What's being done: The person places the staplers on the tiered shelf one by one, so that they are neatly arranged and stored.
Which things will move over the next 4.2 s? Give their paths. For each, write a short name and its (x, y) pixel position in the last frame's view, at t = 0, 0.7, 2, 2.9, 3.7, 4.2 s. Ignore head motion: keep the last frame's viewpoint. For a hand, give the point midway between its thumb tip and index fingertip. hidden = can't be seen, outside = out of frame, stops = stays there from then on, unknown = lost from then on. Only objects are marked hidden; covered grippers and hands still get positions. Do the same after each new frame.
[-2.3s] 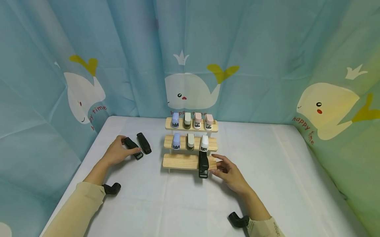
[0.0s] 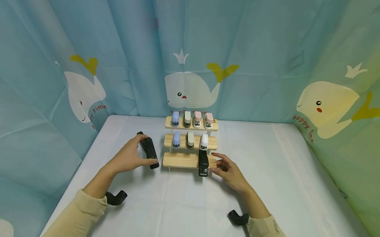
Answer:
black stapler: (151, 153) (161, 158) (176, 167) (185, 169) (187, 168) (188, 167)
left hand: (160, 149) (169, 154) (187, 163) (196, 166) (199, 164) (198, 161)

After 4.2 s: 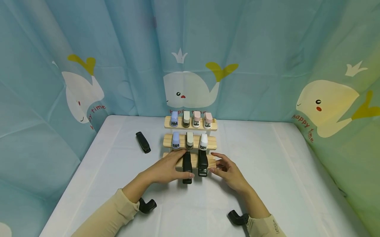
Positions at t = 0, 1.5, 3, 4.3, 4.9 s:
left hand: (197, 161) (196, 158) (185, 159) (156, 143) (148, 141)

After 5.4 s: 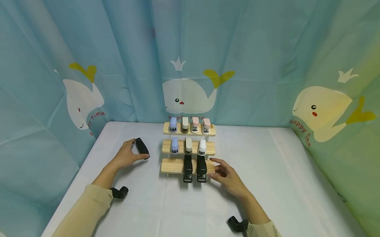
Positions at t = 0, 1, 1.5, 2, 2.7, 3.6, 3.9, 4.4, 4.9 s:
black stapler: (142, 148) (142, 148) (141, 149) (141, 150) (143, 151) (147, 152) (149, 154) (153, 157) (158, 164)
left hand: (148, 147) (149, 146) (148, 146) (148, 147) (150, 148) (155, 150) (158, 151) (162, 156) (168, 162)

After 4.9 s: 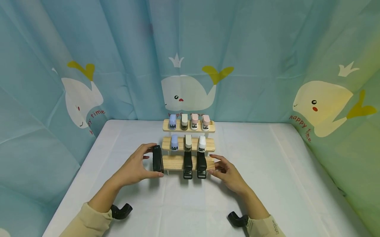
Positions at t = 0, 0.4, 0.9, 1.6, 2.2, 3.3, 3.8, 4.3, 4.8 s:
black stapler: (158, 161) (163, 165) (167, 168) (171, 168) (172, 167) stops
left hand: (168, 159) (173, 163) (178, 166) (182, 166) (182, 166) (181, 163) (180, 163) (180, 163) (176, 161)

